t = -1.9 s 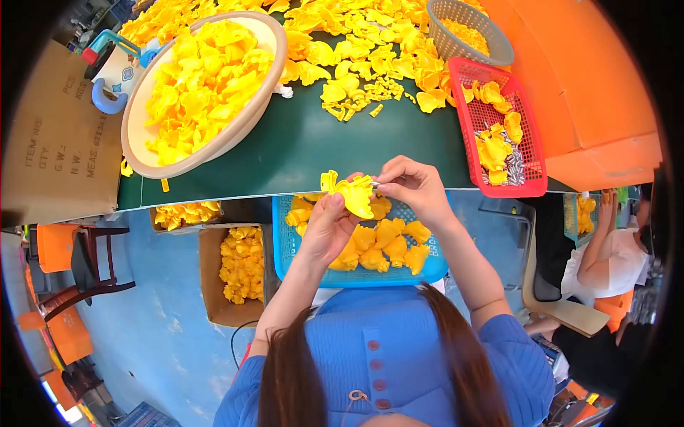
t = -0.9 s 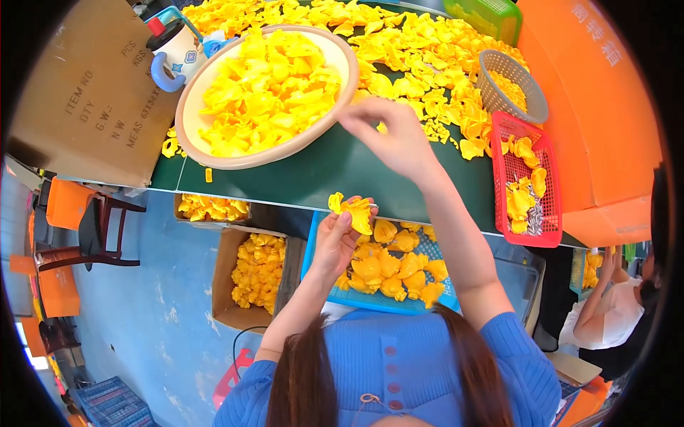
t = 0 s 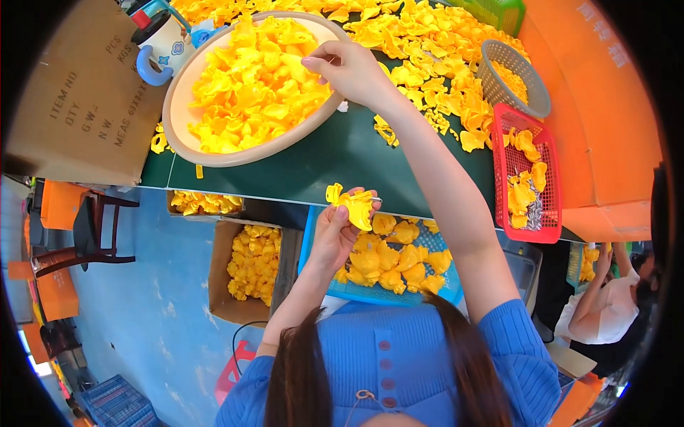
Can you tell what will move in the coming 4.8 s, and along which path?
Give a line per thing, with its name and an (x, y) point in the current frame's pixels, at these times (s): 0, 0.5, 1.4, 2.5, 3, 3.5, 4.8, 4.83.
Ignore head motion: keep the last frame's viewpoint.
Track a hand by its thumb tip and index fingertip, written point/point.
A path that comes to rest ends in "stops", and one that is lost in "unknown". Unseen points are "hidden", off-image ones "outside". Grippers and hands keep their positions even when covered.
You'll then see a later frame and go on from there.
yellow plastic toy shell half with metal pin: (354, 205) (355, 209) (380, 220) (404, 230) (404, 226) (403, 225) (417, 235) (417, 235)
yellow plastic toy shell half: hidden (431, 157) (446, 169) (443, 191) (448, 175) stops
left hand: (342, 204)/(360, 190) (338, 206)/(362, 192) (367, 220)/(384, 205) (382, 217)/(414, 215) (382, 217)/(404, 208) (382, 216)/(404, 209) (411, 231)/(423, 229) (413, 230)/(423, 230)
right hand: (307, 65)/(313, 63) (422, 181)/(429, 172) (407, 322)/(408, 315) (450, 194)/(445, 177) (420, 210)/(420, 203) (418, 209)/(417, 204) (424, 225)/(407, 209) (424, 223)/(407, 207)

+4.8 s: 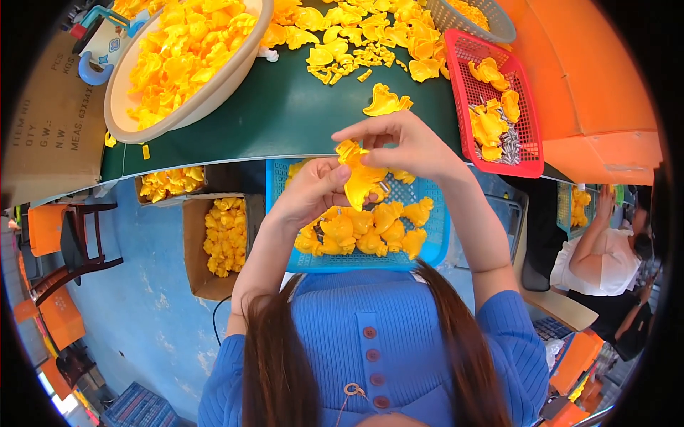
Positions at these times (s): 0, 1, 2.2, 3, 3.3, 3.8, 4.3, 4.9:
yellow plastic toy shell half with metal pin: (359, 174) (323, 162) (332, 166) (332, 165) (334, 166) (336, 165) (337, 161) (340, 166)
yellow plastic toy shell half: (387, 101) (387, 101) (376, 114) (341, 158) (341, 158) (344, 157) (343, 154) (348, 160)
left hand: (350, 168)/(369, 169) (354, 185)/(311, 142) (353, 191)/(320, 141) (356, 191)/(329, 148) (354, 191)/(331, 148) (356, 192)/(332, 143) (355, 183)/(332, 140) (332, 172)/(344, 145)
right hand: (365, 160)/(343, 144) (343, 150)/(339, 138) (377, 136)/(376, 106) (348, 180)/(343, 142) (348, 180)/(344, 143) (351, 179)/(346, 143) (353, 170)/(345, 140) (365, 168)/(348, 145)

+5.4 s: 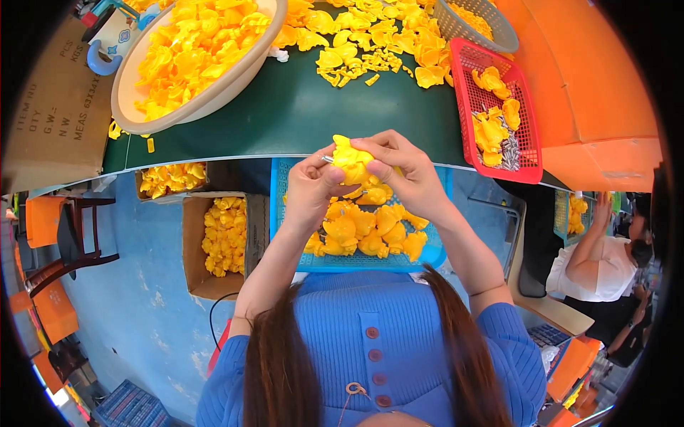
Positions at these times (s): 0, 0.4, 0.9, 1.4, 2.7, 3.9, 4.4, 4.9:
yellow plastic toy shell half with metal pin: (346, 163) (350, 151) (352, 152) (348, 149) (350, 147) (362, 171) (360, 187) (366, 184)
yellow plastic toy shell half: (355, 157) (358, 145) (359, 144) (356, 140) (354, 136) (366, 156) (362, 170) (370, 168)
left hand: (341, 168)/(346, 143) (356, 165)/(344, 127) (364, 171)/(341, 125) (360, 167)/(338, 124) (355, 161)/(339, 124) (354, 187)/(345, 155) (357, 211)/(346, 175) (360, 206)/(347, 184)
right hand: (371, 167)/(355, 143) (382, 160)/(364, 136) (382, 158)/(368, 135) (375, 154)/(361, 132) (379, 145)/(363, 127) (369, 196)/(363, 134) (386, 200)/(361, 148) (394, 192)/(358, 156)

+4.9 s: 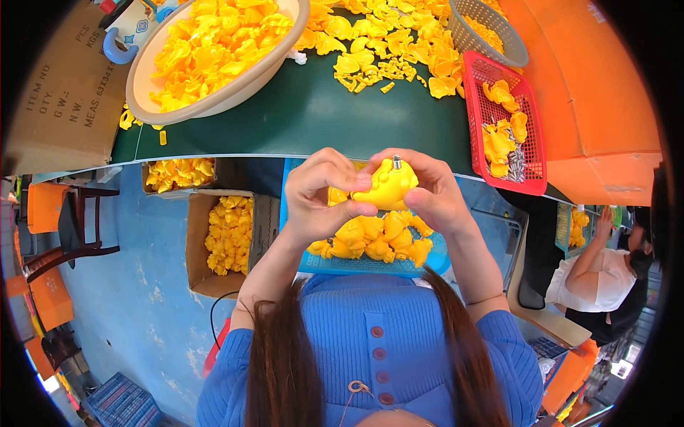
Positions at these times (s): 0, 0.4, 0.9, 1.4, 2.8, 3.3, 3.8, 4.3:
yellow plastic toy shell half with metal pin: (383, 188) (362, 151) (360, 158) (375, 166) (369, 176) (372, 164) stops
yellow plastic toy shell half: (387, 172) (373, 145) (371, 153) (387, 161) (378, 165) (384, 160) (390, 159) (391, 160)
left hand: (375, 209)/(364, 186) (378, 178)/(351, 129) (374, 179)/(355, 132) (393, 194)/(378, 138) (354, 171)/(366, 144) (378, 179)/(374, 148) (372, 176)/(372, 160) (376, 183)/(372, 170)
right hand: (410, 196)/(375, 160) (381, 175)/(375, 137) (388, 182)/(378, 149) (397, 173)/(396, 153) (402, 190)/(390, 155) (375, 173)/(375, 138) (373, 176)/(372, 141) (375, 184)/(372, 146)

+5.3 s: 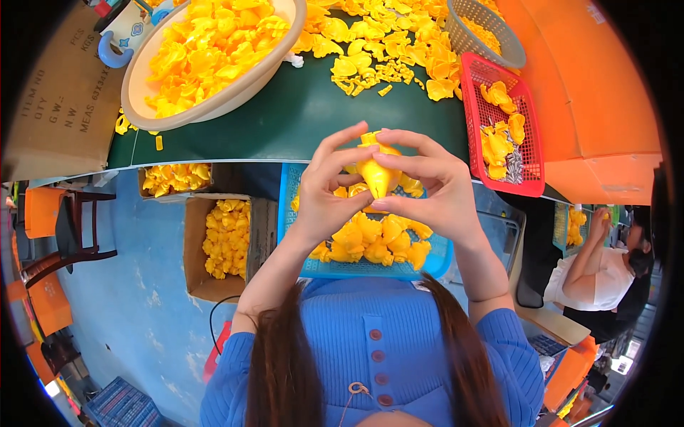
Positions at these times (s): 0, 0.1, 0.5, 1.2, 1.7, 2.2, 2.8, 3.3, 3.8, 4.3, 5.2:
yellow plastic toy shell half with metal pin: (373, 169) (370, 173) (366, 167) (340, 139) (343, 146) (343, 146) (350, 192) (360, 177) (362, 176) (361, 162) (351, 158)
yellow plastic toy shell half: (385, 169) (382, 173) (388, 162) (403, 119) stops
small yellow plastic insert: hidden hidden hidden hidden hidden (362, 145) (361, 182) (415, 160) (405, 130) (386, 141) (369, 148)
left hand: (373, 189)/(374, 146) (371, 191)/(373, 157) (379, 190)/(363, 155) (344, 157)/(328, 122) (364, 159)/(316, 120) (374, 170)/(313, 115) (312, 171)/(371, 171) (336, 201)/(356, 133) (339, 201)/(357, 132) (339, 187)/(351, 137) (332, 179)/(342, 137)
right hand: (382, 206)/(377, 160) (381, 206)/(378, 163) (389, 199)/(383, 151) (394, 126)/(398, 104) (354, 152)/(353, 142) (357, 146)/(356, 139) (364, 193)/(364, 185) (408, 170)/(420, 154) (405, 145)/(410, 134) (392, 148)/(398, 137) (381, 161)/(371, 141)

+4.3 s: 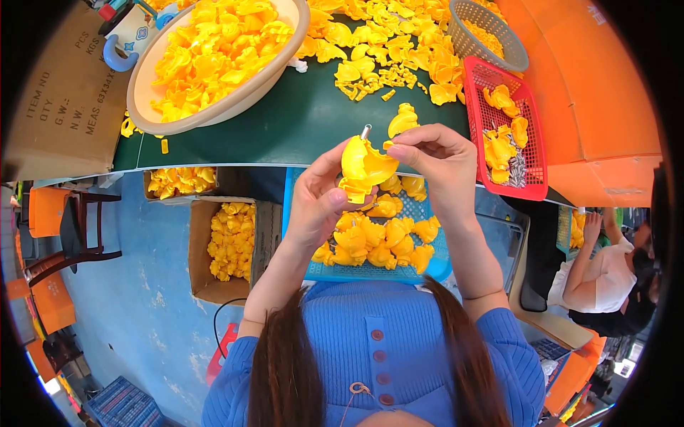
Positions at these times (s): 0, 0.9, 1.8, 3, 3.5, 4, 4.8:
yellow plastic toy shell half with metal pin: (364, 168) (354, 163) (364, 175) (357, 166) (323, 153) (316, 150) (325, 161)
small yellow plastic insert: (389, 146) (372, 153) hidden hidden hidden hidden hidden
left hand: (343, 192)/(355, 142) (336, 184)/(346, 142) (338, 186)/(363, 152) (371, 188)/(348, 143) (315, 165)/(321, 145) (308, 162)/(316, 143) (322, 172)/(321, 148)
right hand: (395, 153)/(400, 142) (384, 166)/(374, 147) (387, 193)/(384, 166) (386, 193)/(384, 164) (397, 133)/(397, 113) (388, 145)/(398, 116) (401, 139)/(409, 118)

